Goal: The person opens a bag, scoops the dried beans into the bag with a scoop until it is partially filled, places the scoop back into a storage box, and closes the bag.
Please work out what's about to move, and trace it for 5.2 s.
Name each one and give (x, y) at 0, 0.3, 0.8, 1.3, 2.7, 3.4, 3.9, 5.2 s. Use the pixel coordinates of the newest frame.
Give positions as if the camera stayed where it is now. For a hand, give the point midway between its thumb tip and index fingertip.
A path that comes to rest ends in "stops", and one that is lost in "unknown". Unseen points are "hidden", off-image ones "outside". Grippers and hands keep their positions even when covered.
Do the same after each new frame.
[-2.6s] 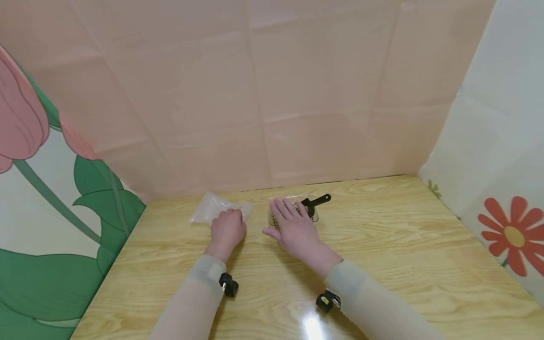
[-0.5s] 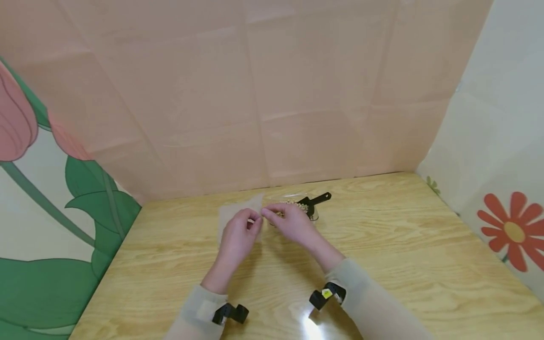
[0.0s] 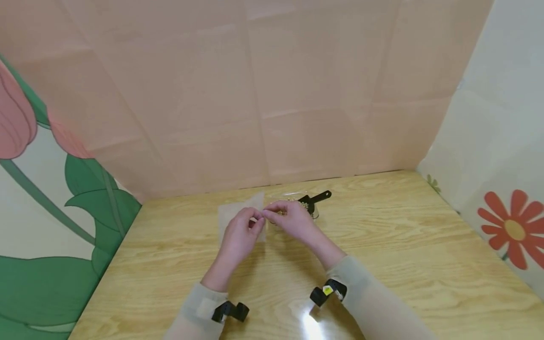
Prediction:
translucent plastic bag: (238, 208) (240, 208) (240, 208) (239, 208) (238, 205) (259, 228) (261, 228) (253, 225)
left hand: (274, 221) (274, 221) (276, 222) (273, 216) (271, 214) (269, 214) (268, 216) (254, 211)

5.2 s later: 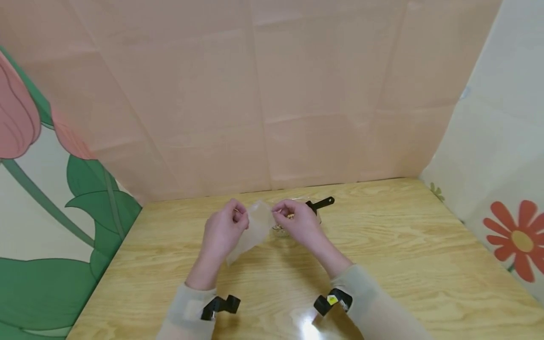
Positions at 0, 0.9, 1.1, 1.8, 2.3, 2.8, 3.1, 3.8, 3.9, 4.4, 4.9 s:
right hand: (283, 214) (285, 208) (297, 201) (323, 197) (326, 202) (326, 207) (326, 209) (326, 209) (326, 209) (329, 207) (331, 205)

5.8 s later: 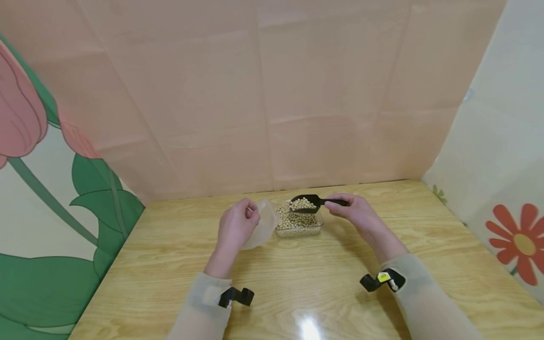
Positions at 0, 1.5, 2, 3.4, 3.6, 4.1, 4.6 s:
black plastic scoop: (315, 202) (294, 211) (291, 213) (321, 205) (322, 206) (319, 210) (311, 213)
right hand: (335, 202) (311, 211) (310, 213) (341, 205) (342, 205) (336, 208) (328, 212)

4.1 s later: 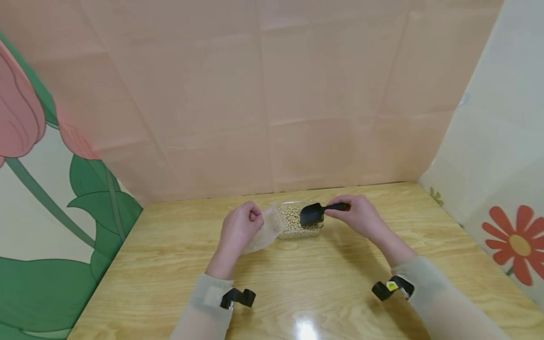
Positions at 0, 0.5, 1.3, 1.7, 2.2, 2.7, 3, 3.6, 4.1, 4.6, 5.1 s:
black plastic scoop: (319, 212) (311, 214) (310, 217) (310, 215) (312, 211) (314, 205) (309, 207) (296, 215) (289, 217) (286, 218) (305, 208)
right hand: (336, 210) (328, 214) (326, 216) (327, 215) (330, 210) (333, 206) (329, 208) (316, 214) (307, 216) (304, 214) (325, 206)

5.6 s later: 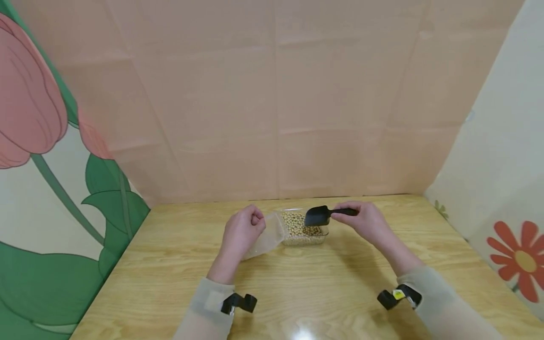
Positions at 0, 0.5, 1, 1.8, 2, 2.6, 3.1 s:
black plastic scoop: (324, 214) (324, 216) (318, 219) (313, 223) (313, 222) (317, 219) (319, 217)
right hand: (342, 213) (341, 213) (333, 215) (329, 223) (330, 222) (335, 219) (338, 217)

